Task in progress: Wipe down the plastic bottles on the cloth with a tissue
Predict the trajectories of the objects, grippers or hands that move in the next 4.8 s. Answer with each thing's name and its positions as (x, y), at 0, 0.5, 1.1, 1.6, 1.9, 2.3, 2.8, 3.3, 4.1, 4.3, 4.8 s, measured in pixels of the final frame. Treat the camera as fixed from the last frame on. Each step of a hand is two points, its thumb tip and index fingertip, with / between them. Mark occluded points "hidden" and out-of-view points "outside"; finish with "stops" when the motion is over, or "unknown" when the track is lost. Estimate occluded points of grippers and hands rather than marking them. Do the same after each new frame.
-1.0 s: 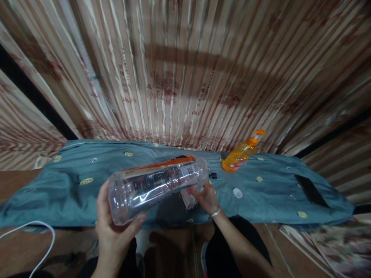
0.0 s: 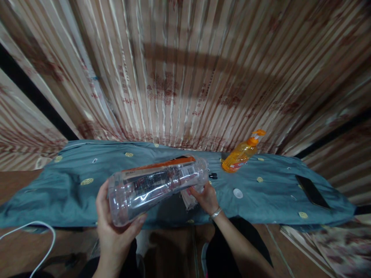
left hand: (146, 205)/(111, 181) (145, 206)/(117, 185) (146, 206)/(119, 188) (146, 206)/(115, 185) (146, 206)/(115, 185) (147, 205)/(117, 184) (146, 205)/(118, 185) (147, 206)/(117, 184) (147, 205)/(113, 183) stops

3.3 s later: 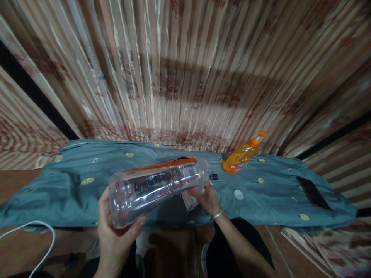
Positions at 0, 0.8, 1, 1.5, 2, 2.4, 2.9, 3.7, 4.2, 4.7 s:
left hand: (147, 206)/(117, 184) (148, 206)/(113, 183) (148, 205)/(113, 183) (147, 205)/(113, 184) (146, 205)/(112, 184) (147, 209)/(113, 185) (143, 213)/(111, 185) (147, 206)/(112, 185) stops

